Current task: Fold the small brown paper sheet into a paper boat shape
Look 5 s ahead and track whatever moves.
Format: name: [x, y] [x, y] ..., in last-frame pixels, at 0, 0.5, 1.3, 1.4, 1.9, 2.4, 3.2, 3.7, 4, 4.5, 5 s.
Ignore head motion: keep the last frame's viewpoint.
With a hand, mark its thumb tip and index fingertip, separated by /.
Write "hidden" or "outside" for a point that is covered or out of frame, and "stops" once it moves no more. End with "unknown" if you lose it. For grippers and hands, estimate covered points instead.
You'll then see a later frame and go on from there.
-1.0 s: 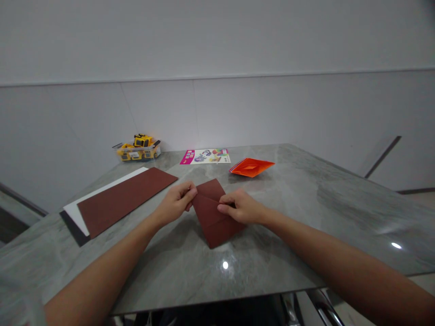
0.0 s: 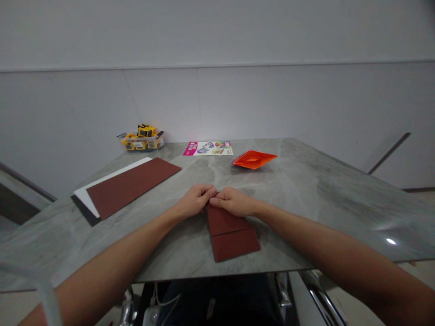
small folded brown paper: [230, 227] [226, 223] [221, 221] [217, 218] [211, 214] [209, 211] [227, 232] [221, 225] [213, 214] [208, 210] [228, 226]
left hand: [218, 191]/[209, 202] [210, 189]/[203, 199] [206, 187]/[200, 197] [204, 186]/[197, 195] [200, 182]/[193, 191] [198, 180]/[190, 189] [213, 198]/[206, 205] [208, 189]/[202, 200] [200, 183]/[194, 192] [197, 180]/[189, 189] [215, 189]/[206, 200]
right hand: [210, 201]/[227, 208] [208, 203]/[224, 207] [206, 205]/[228, 210] [206, 207]/[229, 210] [211, 217]/[223, 226] [215, 219]/[216, 226] [208, 202]/[226, 209] [206, 205]/[223, 209] [206, 207]/[226, 209] [210, 206]/[229, 210] [210, 200]/[227, 210]

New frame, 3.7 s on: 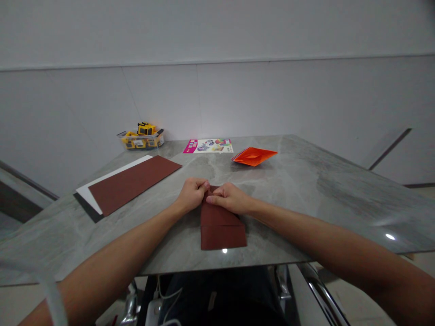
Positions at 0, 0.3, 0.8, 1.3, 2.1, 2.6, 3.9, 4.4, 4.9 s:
small folded brown paper: [222, 220] [214, 210] [209, 205] [229, 221] [207, 206] [194, 187] [226, 212] [225, 216] [228, 219]
left hand: [208, 185]/[203, 196] [201, 180]/[195, 189] [198, 176]/[190, 186] [215, 186]/[207, 197] [198, 177]/[190, 187] [179, 165]/[175, 174] [198, 171]/[191, 189] [211, 179]/[203, 200] [215, 181]/[207, 201]
right hand: [206, 201]/[224, 205] [206, 202]/[226, 205] [210, 202]/[230, 206] [210, 196]/[227, 206] [207, 204]/[225, 212] [218, 187]/[230, 210] [214, 198]/[230, 208] [211, 202]/[230, 209] [209, 194]/[226, 204]

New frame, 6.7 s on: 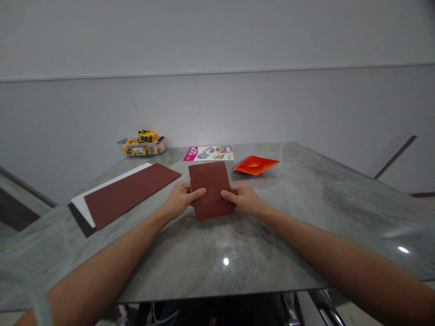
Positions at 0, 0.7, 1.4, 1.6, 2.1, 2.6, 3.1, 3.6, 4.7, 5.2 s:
small folded brown paper: [211, 190] [212, 178] [210, 201] [210, 195] [211, 193] [220, 191] [220, 187] [212, 205] [217, 215] [217, 217]
left hand: [206, 192]/[207, 190] [195, 172]/[203, 182] [204, 192]/[210, 187] [203, 189]/[209, 183] [209, 203]/[213, 183] [208, 188]/[215, 190] [211, 193]/[203, 196] [208, 188]/[215, 205] [212, 240]/[223, 200] [207, 243]/[220, 202]
right hand: [220, 194]/[219, 201] [223, 190]/[217, 187] [225, 197]/[210, 193] [222, 211]/[203, 205] [218, 209]/[209, 206] [222, 189]/[220, 192] [222, 186]/[221, 191] [218, 203]/[218, 206] [222, 213]/[225, 214] [223, 215]/[221, 217]

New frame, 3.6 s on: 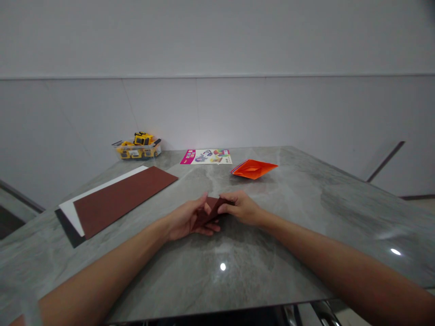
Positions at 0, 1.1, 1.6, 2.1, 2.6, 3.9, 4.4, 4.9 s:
small folded brown paper: [211, 211] [216, 222] [215, 224] [215, 224] [215, 224] [216, 213] [217, 204] [219, 202]
left hand: [207, 193]/[213, 211] [211, 249]/[221, 206] [206, 251]/[218, 208] [205, 253]/[220, 207] [203, 254]/[218, 210] [205, 227]/[209, 227] [213, 212]/[206, 217] [205, 197]/[213, 210]
right hand: [217, 209]/[217, 213] [222, 219]/[224, 221] [223, 222]/[220, 224] [222, 221]/[218, 223] [221, 220]/[220, 226] [215, 207]/[215, 213] [216, 198]/[216, 201] [219, 196]/[218, 201]

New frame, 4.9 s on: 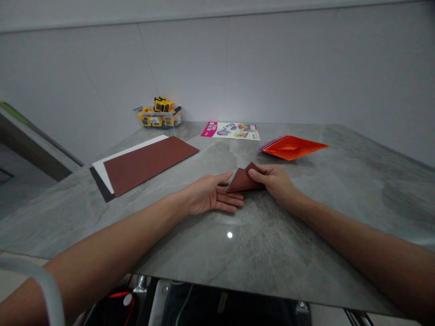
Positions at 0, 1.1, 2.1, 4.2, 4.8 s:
small folded brown paper: [246, 179] [241, 187] [241, 189] [232, 195] [239, 195]
left hand: [231, 172]/[239, 187] [246, 192]/[249, 197] [244, 209]/[245, 211] [241, 191]/[244, 206] [241, 206]/[244, 209]
right hand: [247, 172]/[244, 179] [239, 183]/[240, 186] [239, 183]/[239, 188] unknown

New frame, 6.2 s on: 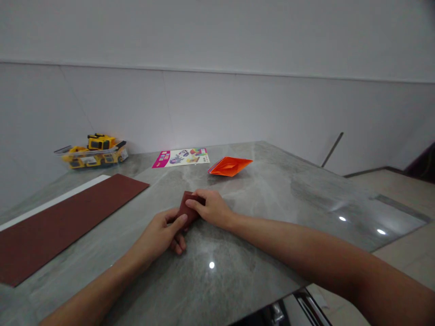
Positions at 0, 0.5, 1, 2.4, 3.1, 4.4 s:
small folded brown paper: [190, 208] [238, 225] [242, 221] [197, 191] [186, 195] [196, 215]
left hand: [191, 214]/[187, 217] [199, 242]/[204, 253] [210, 238]/[221, 246] [192, 203]/[194, 210] [190, 205]/[185, 215] [197, 247]/[200, 238]

